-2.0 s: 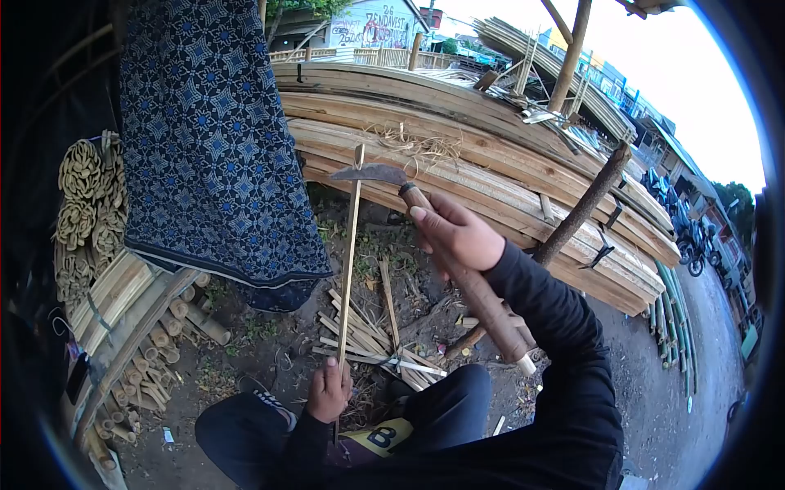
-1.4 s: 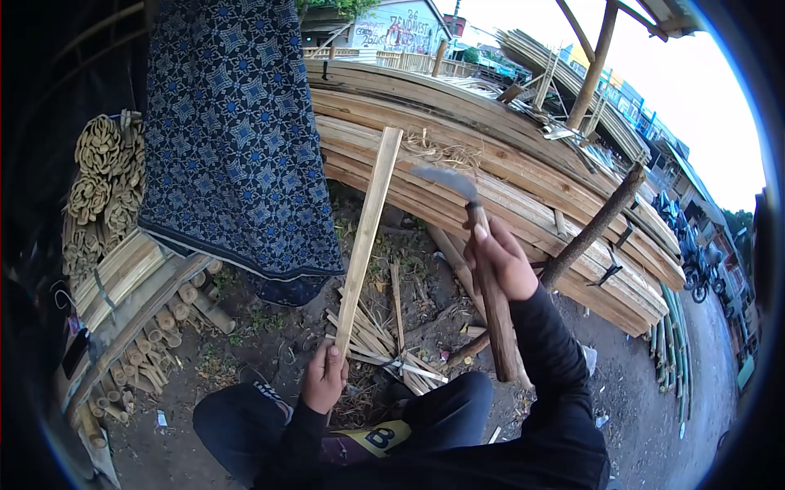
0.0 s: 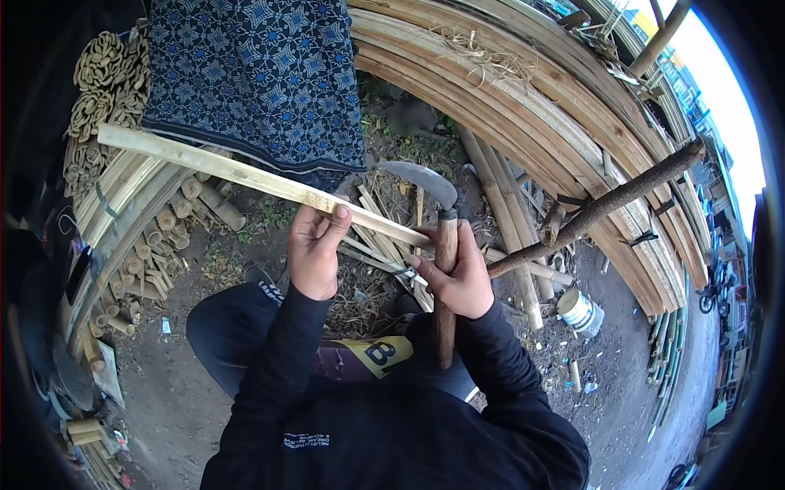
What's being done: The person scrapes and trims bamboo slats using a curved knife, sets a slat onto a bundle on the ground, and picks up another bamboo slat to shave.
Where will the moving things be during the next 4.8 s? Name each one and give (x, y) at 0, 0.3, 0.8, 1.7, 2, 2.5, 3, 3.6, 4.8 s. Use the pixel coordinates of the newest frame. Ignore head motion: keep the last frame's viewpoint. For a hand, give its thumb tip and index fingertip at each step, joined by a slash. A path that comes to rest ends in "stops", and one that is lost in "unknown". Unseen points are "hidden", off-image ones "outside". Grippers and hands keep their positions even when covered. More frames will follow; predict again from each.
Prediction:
curved knife with wooden handle: (446, 243) (467, 222) (546, 212) (429, 277) (432, 264) (418, 269) (415, 258) (425, 210) (415, 209)
wide pale bamboo slat: (288, 190) (307, 201) (370, 171) (381, 190) (388, 172) (353, 169) (358, 193) (362, 199) (357, 209)
left hand: (342, 209)/(342, 202) (361, 245)/(341, 260) (325, 233)/(315, 233) (368, 242)/(387, 259) (371, 236)/(382, 265) (357, 234)/(368, 254) (361, 247)/(374, 258) (361, 251)/(373, 263) (361, 258)/(374, 271)
right hand: (414, 261)/(435, 231) (437, 230)/(468, 214) (516, 206)/(542, 187) (423, 274)/(419, 265) (428, 260)/(424, 256) (407, 270)/(406, 256) (404, 253)/(404, 242) (412, 200)/(412, 197) (401, 204)/(402, 201)

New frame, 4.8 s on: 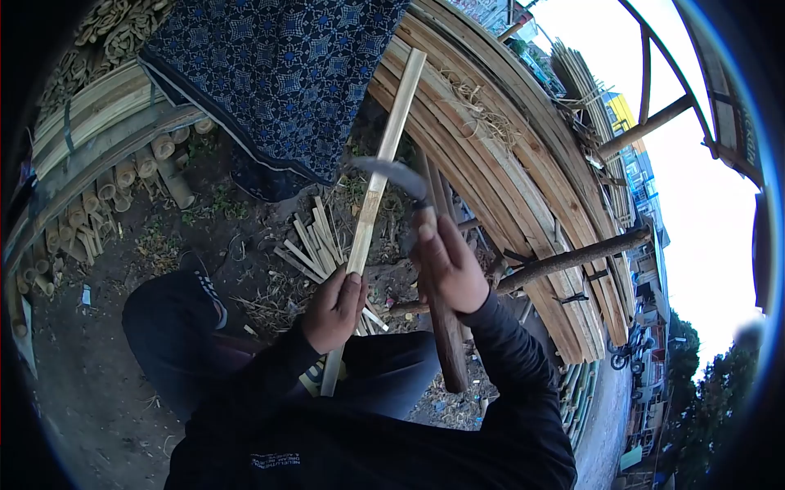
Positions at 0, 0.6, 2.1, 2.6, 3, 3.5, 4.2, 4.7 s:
curved knife with wooden handle: (430, 245) (436, 233) (442, 290) (444, 309) (439, 313) (433, 313) (430, 317) (420, 307)
wide pale bamboo slat: (364, 229) (364, 233) (392, 167) (350, 156) (355, 163) (352, 152) (358, 159) (326, 189)
left hand: (359, 278)/(366, 293) (354, 287)/(356, 299) (352, 239)/(343, 229) (365, 162)/(361, 156) (371, 164)/(367, 157) (369, 160)/(366, 151) (373, 163)/(370, 152) (376, 253)/(375, 244)
right hand: (422, 239)/(416, 234) (430, 219)/(420, 223) (450, 273)/(437, 272) (452, 292)/(442, 287) (447, 296)/(436, 292) (442, 297)/(431, 294) (432, 302)/(424, 296) (412, 290)/(412, 287)

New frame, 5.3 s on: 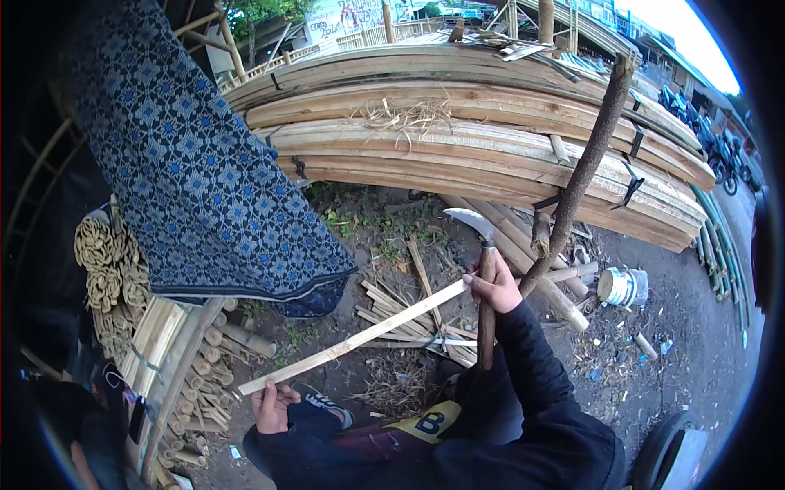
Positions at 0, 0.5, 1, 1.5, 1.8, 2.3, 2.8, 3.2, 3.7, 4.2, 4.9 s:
curved knife with wooden handle: (487, 272) (476, 262) (445, 297) (436, 290) (442, 290) (452, 289) (443, 269) (460, 266) (464, 266) stops
wide pale bamboo slat: (362, 337) (325, 302) (417, 18) hidden hidden hidden hidden hidden hidden hidden hidden
narrow bamboo slat: hidden hidden hidden hidden hidden hidden hidden (418, 329) (418, 329) (421, 331) (392, 337)
left hand: (264, 382)/(275, 380) (207, 373)/(219, 371) (403, 38)/(393, 25) (498, 16)/(494, 16) unknown
right hand: (466, 278)/(478, 264) (460, 255)/(467, 246) (432, 297)/(438, 282) (431, 300)/(436, 285) unknown

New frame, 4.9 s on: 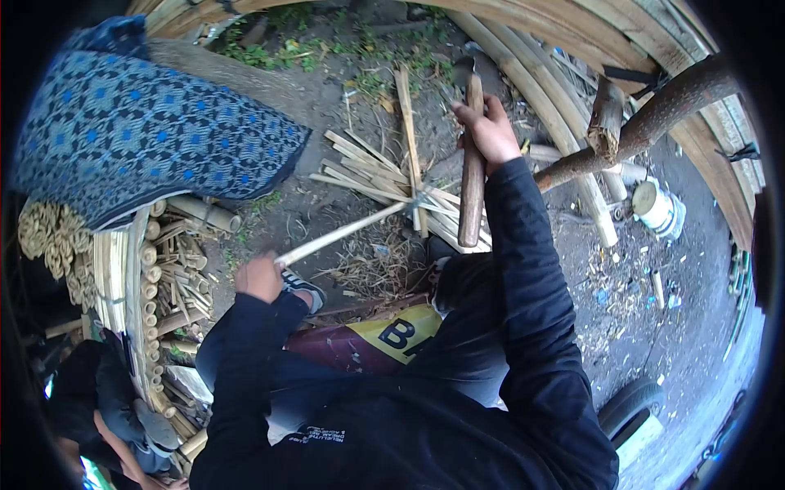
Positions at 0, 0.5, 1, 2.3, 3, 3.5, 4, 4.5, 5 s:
curved knife with wooden handle: (473, 141) (422, 238) (324, 411) (236, 404) (211, 413) (184, 409) (108, 407) (89, 409) (39, 367)
narrow bamboo slat: (346, 230) (271, 265) (252, 195) (214, 238) (209, 248) (210, 236) (230, 234) (243, 218) (237, 206)
left hand: (279, 266)/(272, 265) (269, 388)/(260, 387) (250, 346)/(270, 343) (225, 348)/(254, 363) (219, 354)/(247, 368) (227, 358)/(251, 375) (239, 362)/(262, 380) (249, 363)/(272, 376) (249, 352)/(269, 361)
right hand: (453, 105)/(469, 100) (411, 189)/(411, 186) (315, 424)/(313, 385) (214, 391)/(231, 380) (179, 394)/(197, 380) (140, 387)/(159, 367) (88, 389)/(112, 376) (63, 387)/(85, 377) unknown

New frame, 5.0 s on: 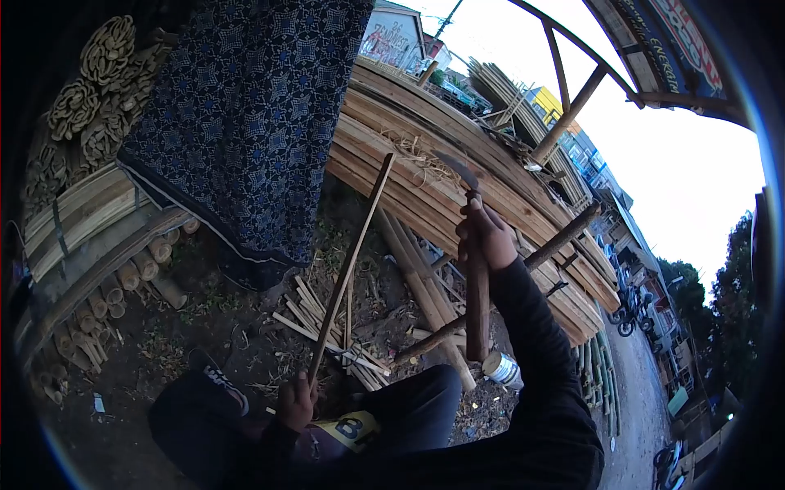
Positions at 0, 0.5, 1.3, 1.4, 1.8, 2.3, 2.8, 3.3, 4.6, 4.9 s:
curved knife with wooden handle: (476, 233) (430, 320) (374, 369) (371, 372) (368, 378) (366, 374) (370, 355) (388, 320) (441, 273) (483, 227)
narrow bamboo slat: (345, 272) (309, 280) (326, 274) (312, 279) (319, 287) (311, 287) (307, 291) (317, 296) (351, 285) (359, 287)
left hand: (303, 373)/(312, 389) (293, 364)/(312, 373) (300, 367)/(311, 369) (303, 369)/(311, 371) (309, 373)/(315, 381) (304, 370)/(309, 379) (307, 375)/(313, 385) (312, 377)/(317, 386) (326, 388)/(326, 398) (326, 388)/(325, 394)
right hand: (474, 202)/(461, 214) (429, 308)/(413, 310) (370, 360)/(359, 363) (367, 362)/(357, 365) (359, 370)/(357, 371) (353, 363)/(351, 359) (360, 343)/(361, 344) (369, 326)/(371, 331) (430, 246)/(426, 260) (485, 193)/(471, 205)

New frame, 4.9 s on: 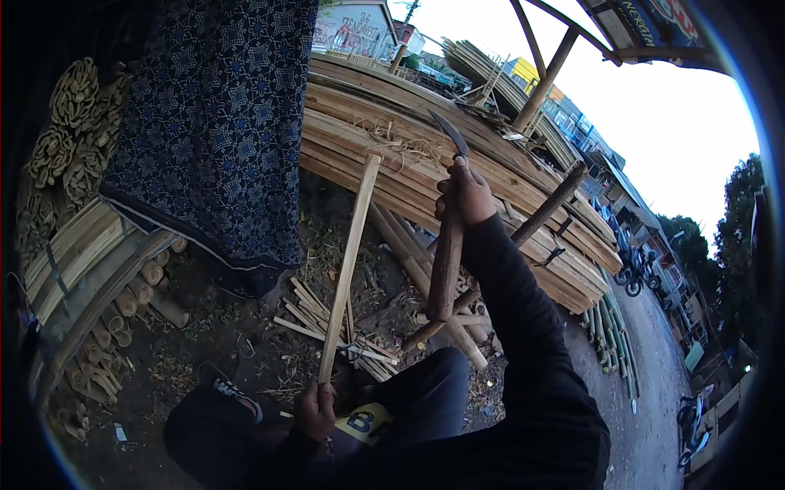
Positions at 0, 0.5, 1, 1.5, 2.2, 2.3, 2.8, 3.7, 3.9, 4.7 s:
curved knife with wooden handle: (456, 202) (400, 311) (419, 285) (435, 252) (394, 332) (375, 354) (351, 370) (393, 282) (389, 310) (429, 279)
narrow bamboo slat: (343, 279) (337, 280) (332, 276) (336, 281) (293, 292) (285, 297) (297, 308) (334, 304) (329, 294) (338, 276)
left hand: (324, 384)/(325, 391) (305, 374)/(313, 377) (305, 376)/(309, 378) (307, 378)/(309, 378) (284, 367)/(307, 382) (281, 366)/(304, 384) (293, 370)/(312, 391) (316, 379)/(327, 396) (315, 379)/(326, 395) (303, 373)/(308, 382)
right hand: (453, 166)/(441, 181) (394, 294)/(380, 298) (419, 258)/(411, 267) (423, 236)/(416, 249) (392, 318)/(375, 322) (373, 345)/(361, 349) (340, 357)/(336, 362) (373, 280)/(374, 288) (373, 278)/(372, 287) (430, 252)/(409, 263)

